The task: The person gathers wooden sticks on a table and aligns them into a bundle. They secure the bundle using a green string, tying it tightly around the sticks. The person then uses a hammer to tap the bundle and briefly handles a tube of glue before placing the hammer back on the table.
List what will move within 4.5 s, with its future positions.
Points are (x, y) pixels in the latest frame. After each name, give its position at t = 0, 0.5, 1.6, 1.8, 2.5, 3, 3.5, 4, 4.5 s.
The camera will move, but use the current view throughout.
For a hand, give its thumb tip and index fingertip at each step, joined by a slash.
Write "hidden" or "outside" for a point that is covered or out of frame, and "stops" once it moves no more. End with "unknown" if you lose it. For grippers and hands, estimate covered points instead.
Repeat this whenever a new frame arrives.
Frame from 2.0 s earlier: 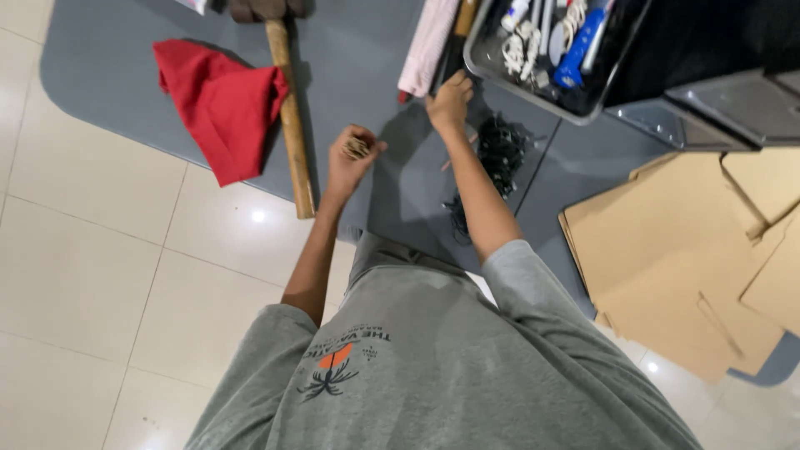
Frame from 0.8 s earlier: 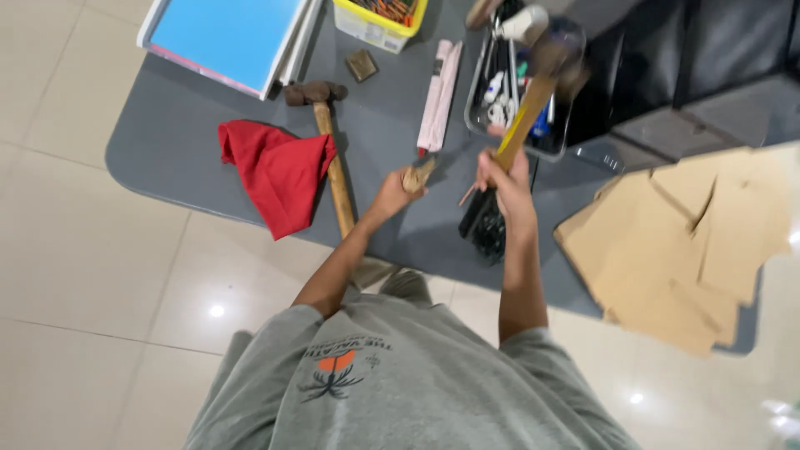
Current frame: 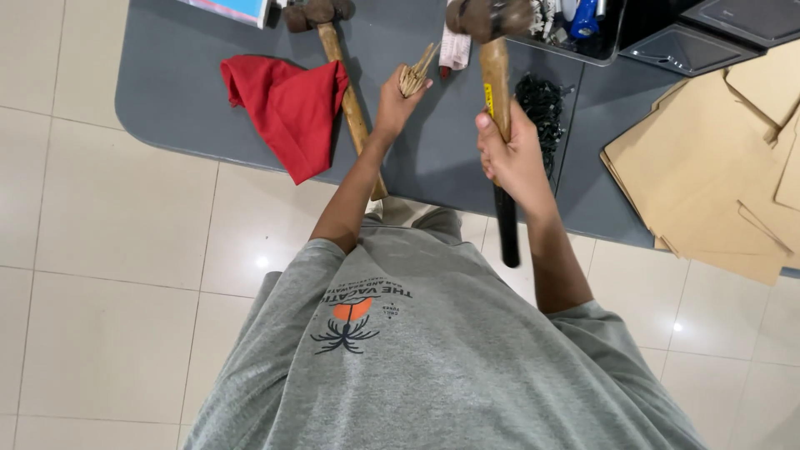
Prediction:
hammer with black grip and yellow label: (500, 125) (487, 138) (485, 137) (485, 135) (480, 138) (465, 149) (465, 141) (489, 139) (500, 85)
left hand: (431, 81)/(410, 84) (431, 81)/(410, 83) (430, 81)/(408, 84) (431, 80)/(409, 82) (431, 80)/(409, 81) (429, 85)/(415, 78) (435, 92)/(426, 65) (428, 76)/(411, 73) (419, 77)/(406, 77)
right hand: (482, 112)/(482, 120) (468, 123)/(473, 127) (465, 133)/(466, 135) (465, 126)/(466, 123) (457, 123)/(465, 132) (444, 142)/(452, 150) (441, 132)/(450, 137) (468, 143)/(472, 146) (486, 69)/(480, 82)

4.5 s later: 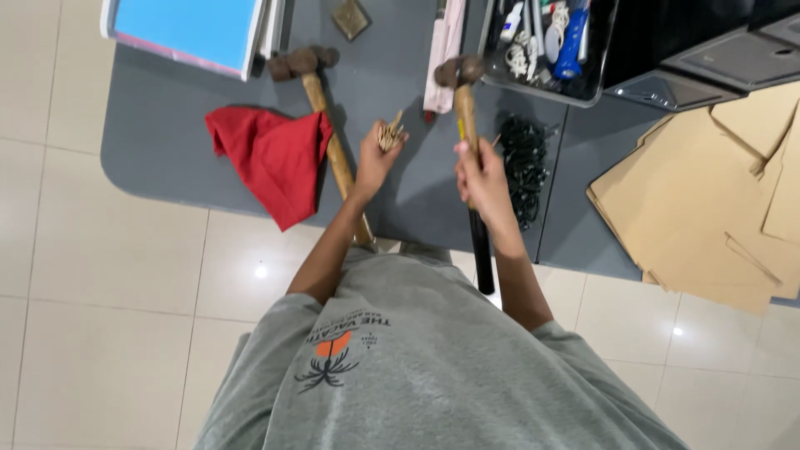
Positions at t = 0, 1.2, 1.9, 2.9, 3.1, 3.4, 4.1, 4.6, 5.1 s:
bundle of wooden skewers with green band: (390, 136) (399, 143) (391, 141) (405, 113) (404, 112) (373, 105) (372, 108) (379, 114) (403, 129)
hammer with black grip and yellow label: (471, 162) outside (414, 11) stops
long pink packet of sticks: (444, 50) (444, 50) (449, 49) (436, 111) (431, 112) (407, 105) (394, 86) (399, 84) (423, 103)
left hand: (403, 138)/(391, 139) (411, 139)/(401, 132) (403, 142)/(395, 134) (409, 76)/(410, 81) (412, 75)/(411, 76) (382, 69)/(376, 63) (371, 65)/(369, 51) (382, 68)/(395, 64) (423, 96)/(422, 88)
right hand: (458, 148)/(454, 156) outside (423, 92)/(466, 66) (449, 135)/(445, 113) (448, 140)/(445, 109) (443, 169)/(446, 129) (447, 179)/(455, 170) (450, 186)/(450, 203) (448, 172)/(439, 155)

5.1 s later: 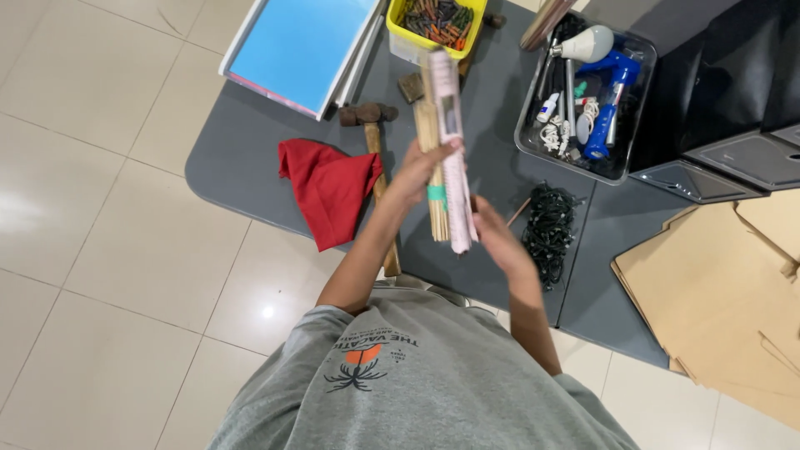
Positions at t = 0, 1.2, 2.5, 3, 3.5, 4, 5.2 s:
bundle of wooden skewers with green band: (432, 169) (394, 192) (336, 199) (312, 223) (329, 194) (476, 66) hidden
ball-peen hammer with plain wooden handle: (379, 185) (379, 185) (379, 185) (370, 183) (426, 216) (493, 232) (517, 171)
long pink packet of sticks: (451, 150) (453, 88) (473, 123) stops
left hand: (455, 142)/(453, 135) (414, 188)/(404, 189) (355, 189)/(349, 191) (324, 205)/(322, 214) (356, 178)/(334, 161) (527, 36)/(500, 4) unknown
right hand: (471, 213)/(462, 197) (448, 113)/(445, 120) (416, 164)/(420, 157) (369, 221)/(377, 216) (423, 274)/(430, 262) (477, 281)/(492, 281) (492, 217)/(501, 216)

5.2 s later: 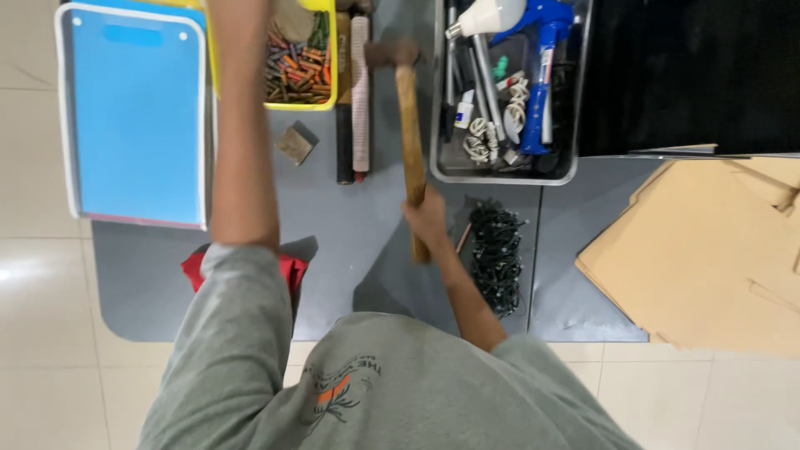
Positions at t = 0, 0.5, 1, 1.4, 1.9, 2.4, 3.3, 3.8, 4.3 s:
bundle of wooden skewers with green band: hidden (177, 240) (197, 257) (205, 253) (210, 262) (225, 265) (275, 267) (293, 282) (296, 344)
ball-peen hammer with plain wooden handle: (411, 148) (406, 129) (414, 108) (398, 99) (404, 93) (404, 89) (395, 116) stops
clear tall jar of chopsticks: hidden (224, 174) (250, 210) (255, 211) (255, 219) (264, 223) (297, 244) (320, 258) (380, 280)
right hand: (405, 201)/(415, 196) (394, 170)/(405, 169) (402, 157)/(410, 155) (393, 147)/(406, 147) (395, 139)/(405, 139) (392, 139)/(415, 123) (421, 143)/(431, 125) (350, 261)/(347, 217) (361, 315)/(365, 296)

